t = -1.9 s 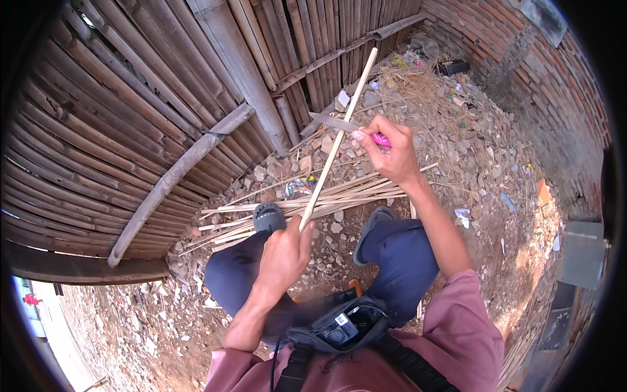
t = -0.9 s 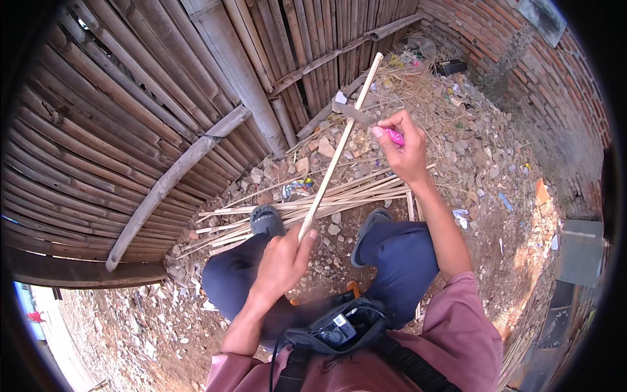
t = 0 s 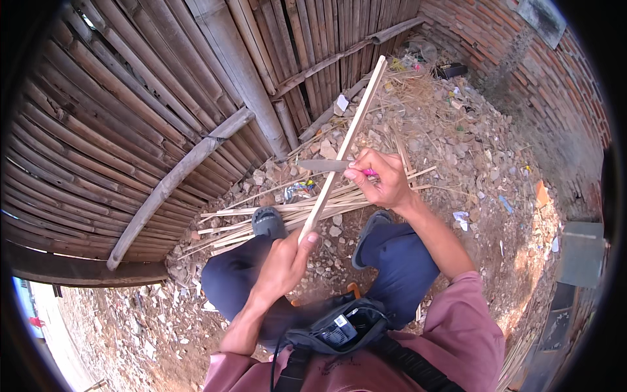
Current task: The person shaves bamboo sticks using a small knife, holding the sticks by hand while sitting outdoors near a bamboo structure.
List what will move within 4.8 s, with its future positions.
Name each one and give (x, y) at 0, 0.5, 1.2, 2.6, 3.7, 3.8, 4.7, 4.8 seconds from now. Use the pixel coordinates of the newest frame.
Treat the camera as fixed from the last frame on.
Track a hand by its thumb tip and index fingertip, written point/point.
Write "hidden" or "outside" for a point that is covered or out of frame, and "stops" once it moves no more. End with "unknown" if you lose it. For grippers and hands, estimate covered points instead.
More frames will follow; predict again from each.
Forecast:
pale bamboo stick: (342, 154) (316, 148) (317, 149) (326, 150) (332, 149) stops
small knife with pink handle: (347, 167) (307, 206) (344, 151) (330, 167) (343, 151) (342, 149) (349, 140) (347, 146)
left hand: (315, 235)/(313, 238) (305, 229)/(300, 222) (306, 228)/(299, 223) (311, 230)/(305, 227) (312, 227)/(304, 226) (312, 226)/(305, 224) (307, 230)/(301, 230) (310, 231)/(303, 230)
right hand: (345, 172)/(358, 172) (313, 213)/(323, 208) (343, 155)/(355, 157) (337, 174)/(342, 156) (355, 153)/(353, 156) (355, 152)/(354, 155) (363, 144)/(355, 144) (361, 148)/(354, 148)

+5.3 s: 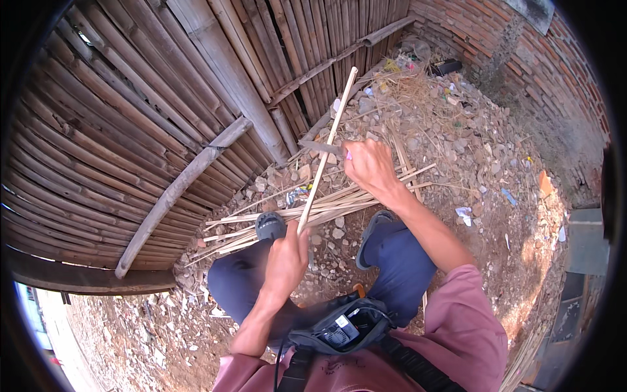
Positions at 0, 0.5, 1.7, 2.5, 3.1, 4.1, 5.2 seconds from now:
pale bamboo stick: (325, 154) (331, 156) (330, 157) (327, 156) (325, 155) (340, 182) (320, 198)
small knife with pink handle: (338, 151) (346, 144) (346, 143) (343, 141) (349, 136) (432, 123) (361, 123)
left hand: (306, 231)/(298, 232) (312, 232)/(311, 237) (311, 232)/(313, 240) (309, 230)/(307, 235) (308, 230)/(303, 231) (323, 250)/(319, 258) (324, 202)/(337, 207)
right hand: (351, 153)/(349, 155) (357, 147)/(353, 150) (359, 148)/(355, 152) (359, 142)/(355, 142) (359, 139)/(353, 138) (426, 123)/(423, 122) (351, 131)/(350, 126)

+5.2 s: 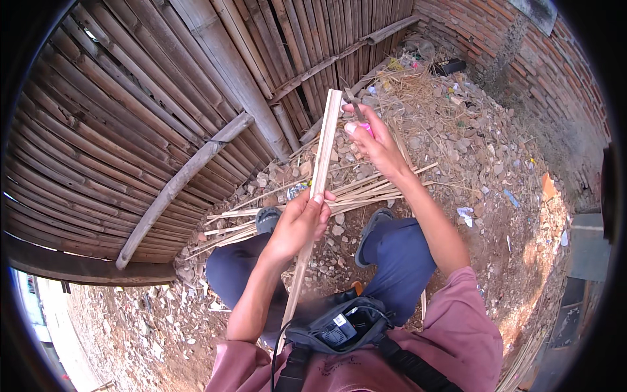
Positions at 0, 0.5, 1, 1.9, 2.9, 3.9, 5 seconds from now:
pale bamboo stick: (317, 191) (313, 193) (308, 196) (309, 196) (310, 198) stops
small knife with pink handle: (361, 118) (320, 182) (313, 185) (316, 183) (319, 180) (318, 183) (311, 189)
left hand: (322, 195)/(335, 201) (317, 197)/(327, 207) (297, 191)/(320, 212) (294, 189)/(319, 219) (292, 186)/(317, 223) (290, 189)/(328, 208) (319, 199)/(318, 201)
right hand: (350, 126)/(350, 121) (330, 187)/(333, 180) (325, 192)/(328, 185) (327, 191)/(331, 186) (328, 189)/(331, 183) (326, 191)/(333, 186) (318, 190)/(330, 188)

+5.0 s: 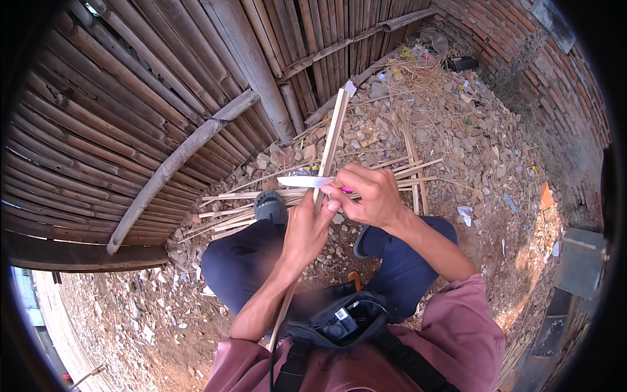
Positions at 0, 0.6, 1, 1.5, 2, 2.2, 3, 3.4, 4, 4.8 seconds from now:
small knife with pink handle: (323, 182) (313, 186) (358, 137) (319, 184) (318, 187) (323, 174) (324, 161) (330, 156) (347, 130) (436, 106)
left hand: (331, 194)/(328, 194) (326, 191)/(319, 196) (331, 194)/(327, 203) (321, 190)/(323, 209) (304, 187)/(322, 211) (306, 187)/(320, 211) (320, 191)/(321, 208) (325, 192)/(321, 211) (332, 195)/(325, 215) (325, 197)/(325, 219)
right hand: (331, 184)/(344, 182) (323, 184)/(333, 185) (358, 144)/(370, 150) (327, 188)/(339, 187) (326, 189)/(338, 186) (327, 184)/(337, 181) (329, 171)/(336, 169) (331, 163)/(346, 165) (346, 138)/(358, 141) (427, 98)/(427, 106)

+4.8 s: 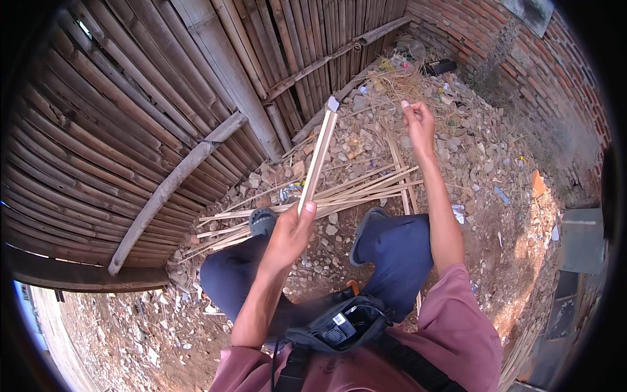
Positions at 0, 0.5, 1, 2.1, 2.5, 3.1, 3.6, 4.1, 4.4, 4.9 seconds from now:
pale bamboo stick: (305, 204) (304, 204) (312, 210) (301, 202) (299, 201) (303, 208) (301, 209) (315, 220) (301, 210) (298, 213)
small knife with pink handle: (411, 110) (355, 128) (348, 138) (320, 180) (328, 163) (317, 183) (313, 182) (394, 116) (340, 154) (308, 193)
left hand: (312, 204)/(314, 225) (300, 195)/(314, 220) (308, 200)/(317, 231) (306, 199)/(309, 221) (304, 198)/(306, 221) (321, 209)/(316, 216) (326, 219)/(312, 219) (338, 228)/(318, 230) (321, 211)/(312, 222) (323, 223)/(303, 226)
right hand: (401, 104)/(403, 111) (342, 144)/(328, 134) (330, 159)/(319, 150) (322, 187)/(331, 177) (328, 171)/(338, 165) (320, 191)/(330, 185) (319, 188)/(329, 186) (382, 108)/(388, 119) (341, 158)/(352, 159) (312, 196)/(324, 193)

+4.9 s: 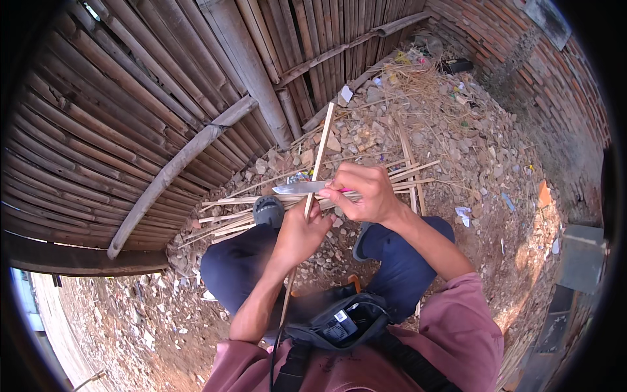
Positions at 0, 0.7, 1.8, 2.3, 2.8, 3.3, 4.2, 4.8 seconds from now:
pale bamboo stick: (309, 206) (313, 203) (310, 206) (323, 213) (316, 207) stops
small knife with pink handle: (321, 187) (327, 182) (356, 135) (424, 99) (344, 148) (360, 129) (343, 157) (424, 118)
left hand: (334, 218)/(313, 220) (341, 223)/(316, 224) (332, 220)/(311, 224) (340, 227)/(317, 231) (336, 213)/(318, 223) (331, 212)/(317, 222) (337, 220)/(316, 228) (338, 219)/(325, 215)
right hand: (325, 190)/(338, 188) (333, 184)/(346, 183) (355, 140)/(367, 143) (409, 91)/(415, 103) (349, 153)/(361, 154) (362, 134)/(375, 136) (347, 159)/(359, 158) (412, 109)/(415, 113)

